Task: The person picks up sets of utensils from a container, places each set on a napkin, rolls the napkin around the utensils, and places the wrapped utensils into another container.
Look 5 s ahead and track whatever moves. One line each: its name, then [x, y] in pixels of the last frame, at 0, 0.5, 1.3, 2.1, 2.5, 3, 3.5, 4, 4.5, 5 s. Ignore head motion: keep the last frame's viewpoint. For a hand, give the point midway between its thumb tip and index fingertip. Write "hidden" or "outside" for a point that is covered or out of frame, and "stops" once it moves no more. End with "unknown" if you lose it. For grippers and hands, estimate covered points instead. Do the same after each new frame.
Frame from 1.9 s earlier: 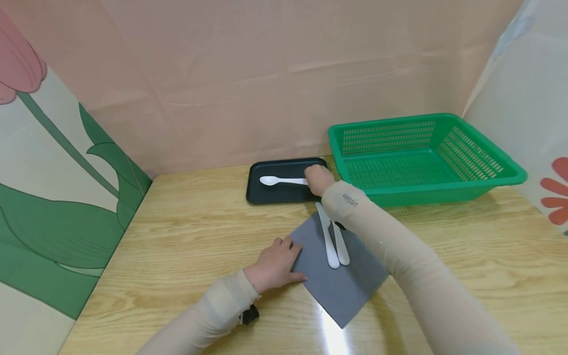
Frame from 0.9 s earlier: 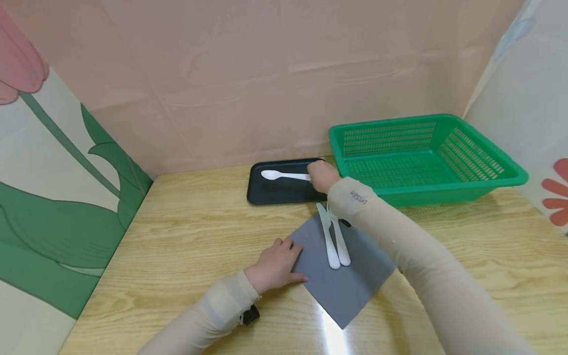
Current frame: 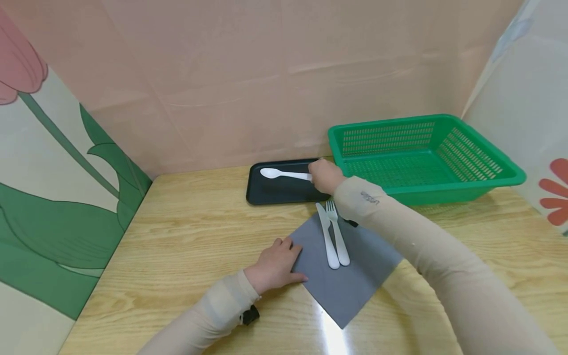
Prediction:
white plastic spoon: [288, 175] [289, 176] [291, 178] [292, 180] [293, 181] [292, 184] [293, 187] [297, 189] [299, 190] [301, 192]
right hand: [322, 179] [325, 182] [325, 185] [327, 189] [328, 191] [327, 194] [329, 198] [332, 201] [334, 202] [337, 204]

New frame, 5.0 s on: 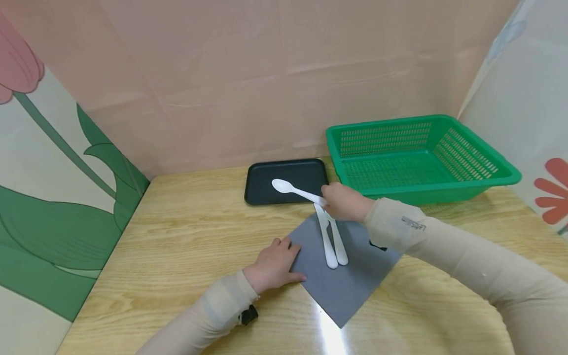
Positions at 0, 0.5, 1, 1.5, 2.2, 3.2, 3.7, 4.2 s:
white plastic spoon: [299, 192] [302, 195] [310, 199] [314, 202] [321, 204] [330, 211] [335, 214] [340, 219]
right hand: [335, 204] [338, 209] [346, 216] [350, 222] [355, 226] [364, 234] [366, 238] [370, 244]

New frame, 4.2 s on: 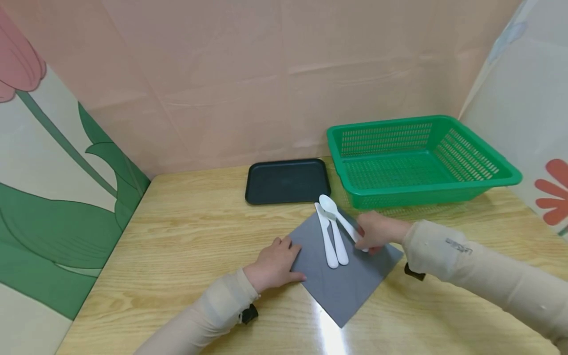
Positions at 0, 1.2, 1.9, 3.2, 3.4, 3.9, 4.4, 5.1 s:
right hand: [371, 244] [373, 253] [368, 254] [360, 249] stops

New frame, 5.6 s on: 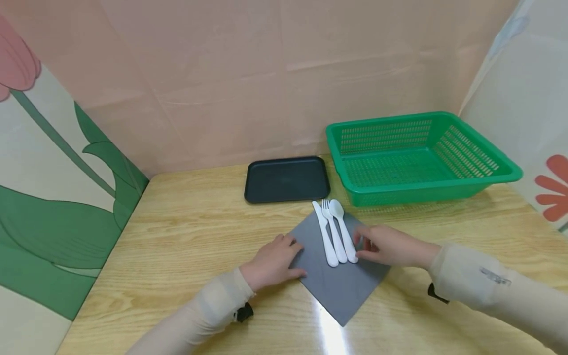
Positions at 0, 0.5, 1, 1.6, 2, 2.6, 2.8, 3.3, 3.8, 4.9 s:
gray napkin: [339, 263] [339, 263] [339, 263] [339, 263] [339, 263] [338, 263] [338, 262] [338, 262] [338, 257] [338, 247]
left hand: [315, 261] [319, 271] [322, 277] [323, 278] [325, 279] [321, 271] [320, 267] [320, 260] stops
right hand: [367, 252] [374, 265] [381, 278] [379, 277] [379, 274] [382, 272] [381, 277] [381, 276] [384, 265] [383, 256]

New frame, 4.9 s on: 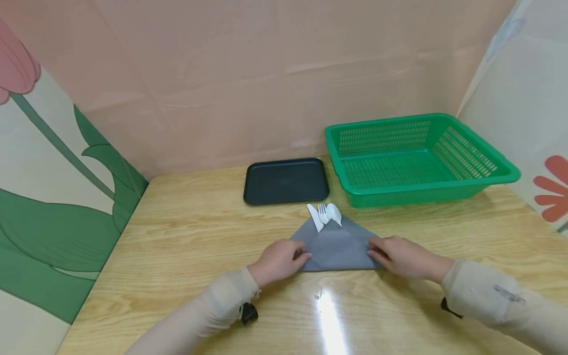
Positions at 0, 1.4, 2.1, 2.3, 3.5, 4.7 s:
left hand: [318, 259] [313, 258] [312, 258] [312, 259] [320, 254] [334, 257]
right hand: [382, 257] [381, 256] [380, 256] [380, 256] [375, 254] [367, 255]

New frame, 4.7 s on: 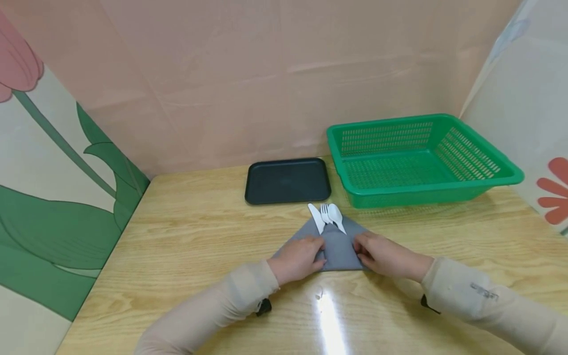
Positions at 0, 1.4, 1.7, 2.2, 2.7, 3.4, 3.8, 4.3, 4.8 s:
left hand: [335, 257] [335, 256] [335, 257] [348, 252] [347, 254] [353, 258] stops
right hand: [368, 256] [367, 257] [368, 257] [367, 257] [367, 257] [369, 255] [381, 250] [391, 249] [394, 254]

